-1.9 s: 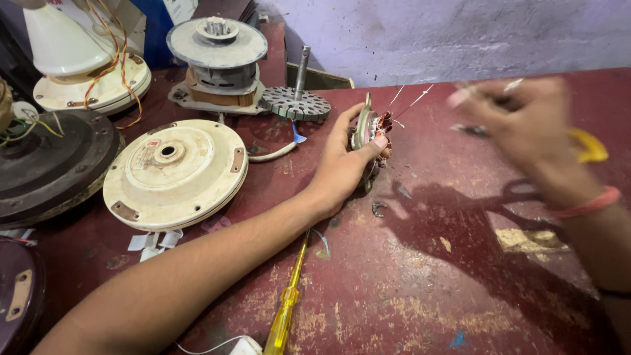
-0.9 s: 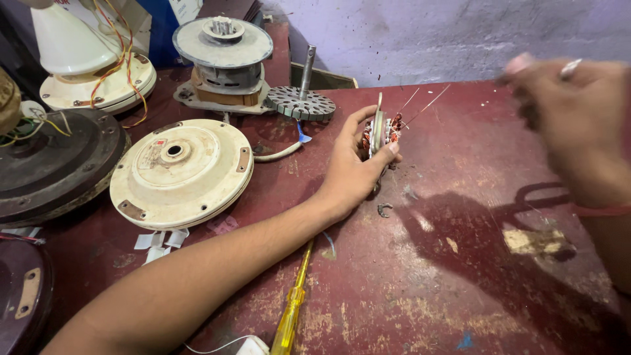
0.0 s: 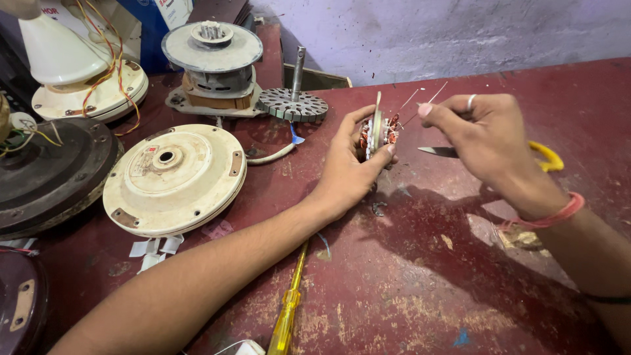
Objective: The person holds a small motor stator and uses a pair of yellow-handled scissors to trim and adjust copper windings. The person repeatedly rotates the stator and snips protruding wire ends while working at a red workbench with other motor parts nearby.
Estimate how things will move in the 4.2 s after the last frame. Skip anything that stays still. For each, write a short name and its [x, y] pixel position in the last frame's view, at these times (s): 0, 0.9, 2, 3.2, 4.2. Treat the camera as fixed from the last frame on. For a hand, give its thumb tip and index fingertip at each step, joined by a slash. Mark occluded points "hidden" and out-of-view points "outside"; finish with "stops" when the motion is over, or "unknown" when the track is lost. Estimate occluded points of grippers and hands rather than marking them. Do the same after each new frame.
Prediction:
small motor stator with copper windings: [379, 135] [379, 137] [377, 164] [386, 182] [378, 175]
yellow-handled scissors: [527, 156] [499, 167] [550, 120] [523, 126] [541, 131]
left hand: [390, 148]/[376, 108] [391, 148]/[376, 109] [382, 127]/[391, 140] [393, 137]/[404, 141] [387, 123]/[390, 140]
right hand: [431, 105]/[428, 123] [402, 132]/[405, 138] [446, 123]/[456, 109] [404, 163]/[406, 140] [512, 74]/[503, 93]

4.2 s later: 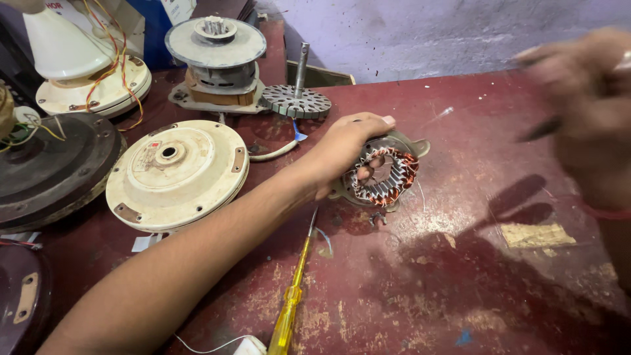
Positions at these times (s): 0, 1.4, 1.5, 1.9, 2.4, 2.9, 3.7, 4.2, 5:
small motor stator with copper windings: [381, 173] [385, 172] [382, 160] [357, 123] [354, 119] [364, 123] [349, 118] [367, 124] [355, 125]
yellow-handled scissors: [547, 128] [524, 170] [551, 182] [530, 166] [519, 186] [518, 193] [582, 192] [516, 149] [564, 194]
left hand: [390, 120]/[393, 137] [393, 120]/[395, 129] [387, 118]/[383, 117] [378, 123]/[350, 100] [376, 129]/[351, 105] [386, 153]/[376, 121] [372, 131]/[346, 109] [383, 136]/[362, 114] [369, 122]/[352, 109]
right hand: [519, 70]/[509, 89] [457, 123]/[463, 117] [495, 86]/[490, 95] [442, 112]/[434, 117] [423, 144]/[411, 144] [408, 138]/[397, 149] [571, 36]/[541, 58] [406, 135]/[415, 127] [558, 25]/[533, 68]

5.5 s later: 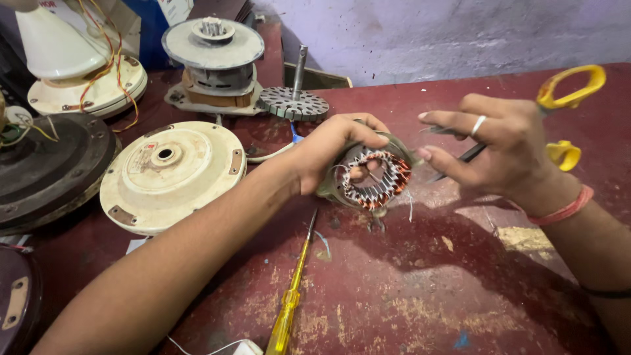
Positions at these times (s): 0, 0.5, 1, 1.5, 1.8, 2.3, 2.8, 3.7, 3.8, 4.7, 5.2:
small motor stator with copper windings: [373, 175] [379, 181] [376, 178] [378, 178] [378, 179] [379, 178] [378, 134] [378, 164] stops
yellow-handled scissors: [540, 120] [512, 136] [550, 124] [519, 146] [510, 147] [552, 123] [554, 152] [523, 121] [528, 117] [566, 107] [585, 101]
left hand: [381, 142]/[385, 138] [381, 143]/[395, 145] [374, 140]/[390, 142] [378, 141]/[390, 142] [380, 141]/[392, 143] [380, 140]/[391, 140] [382, 123]/[374, 113] [399, 125]/[405, 136] [403, 127]/[400, 148] [393, 118]/[398, 141] [394, 128]/[397, 148]
right hand: [426, 148]/[430, 124] [400, 156]/[402, 136] [441, 123]/[436, 123] [419, 154]/[418, 139] [397, 162]/[396, 139] [446, 125]/[444, 123] [464, 98]/[452, 95] [407, 152]/[409, 128] [410, 152]/[412, 130] [433, 157]/[440, 146] [455, 138]/[457, 111]

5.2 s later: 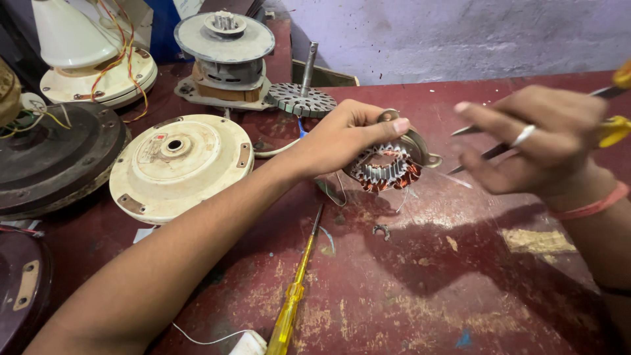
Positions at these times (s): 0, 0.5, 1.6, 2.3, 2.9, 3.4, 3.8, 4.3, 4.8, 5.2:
small motor stator with copper windings: [388, 161] [389, 165] [392, 152] [403, 157] [403, 155] [400, 150] [402, 152] [408, 156] [407, 153] [399, 148]
yellow-handled scissors: [599, 105] [541, 119] [555, 115] [563, 110] [559, 114] [520, 151] [582, 109] [561, 112] [566, 111] [572, 155]
left hand: [406, 126]/[408, 147] [415, 133]/[416, 153] [394, 131]/[381, 125] [403, 144]/[420, 104] [402, 141]/[419, 102] [391, 136]/[401, 101] [396, 139]/[408, 100] [400, 144]/[419, 105] [400, 141]/[411, 105] [398, 142]/[387, 117]
right hand: [466, 139]/[469, 111] [415, 163]/[418, 142] [493, 101]/[496, 85] [440, 150]/[448, 129] [429, 151]/[440, 133] [482, 136]/[487, 119] [456, 136]/[457, 117] [435, 147]/[437, 130] [453, 138]/[453, 128] [571, 66]/[548, 75]

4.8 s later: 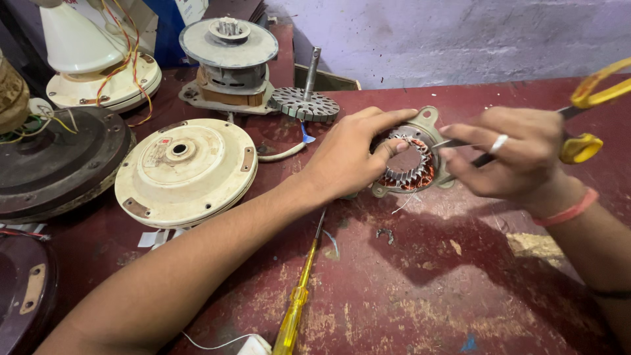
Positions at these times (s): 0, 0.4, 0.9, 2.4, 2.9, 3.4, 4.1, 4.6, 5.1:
small motor stator with copper windings: [407, 159] [399, 154] [396, 153] [398, 153] [399, 158] [397, 158] [387, 158] [399, 170] [400, 168]
yellow-handled scissors: [562, 118] [570, 161] [560, 164] [619, 138] [526, 153] [535, 147] [558, 146] [549, 145] [544, 144]
left hand: [400, 147]/[411, 112] [398, 148]/[388, 123] [395, 150]/[375, 126] [394, 156]/[395, 131] [398, 159]/[401, 112] [397, 159]/[405, 137] [363, 148]/[377, 110] [386, 161]/[435, 105] [383, 161]/[438, 105]
right hand: [452, 144]/[452, 134] [566, 75]/[545, 83] [454, 144]/[448, 140] [517, 84]/[516, 101] [430, 152]/[433, 133] [425, 151]/[436, 141] [457, 125]/[462, 117] [425, 166]/[432, 153] [417, 169]/[428, 161]

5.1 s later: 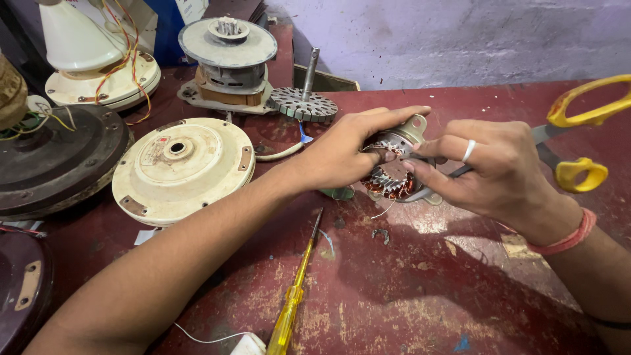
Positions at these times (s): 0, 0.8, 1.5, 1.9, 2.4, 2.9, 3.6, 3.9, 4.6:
yellow-handled scissors: [539, 141] [555, 141] [524, 160] [513, 161] [506, 153] [538, 149] [497, 151] [540, 124] [579, 167]
left hand: [380, 159]/[434, 102] [393, 157]/[414, 106] [380, 154]/[401, 114] [378, 156]/[401, 113] [375, 159]/[401, 116] [371, 157]/[394, 116] [375, 158]/[396, 117] [373, 158]/[384, 128] [393, 175]/[390, 174]
right hand: [413, 166]/[424, 159] [431, 143]/[444, 140] [425, 160]/[429, 152] [419, 151]/[423, 152] [477, 102]/[482, 110] [441, 143]/[449, 136] [471, 99]/[476, 107] [542, 62]/[548, 85] [471, 112]/[476, 115]

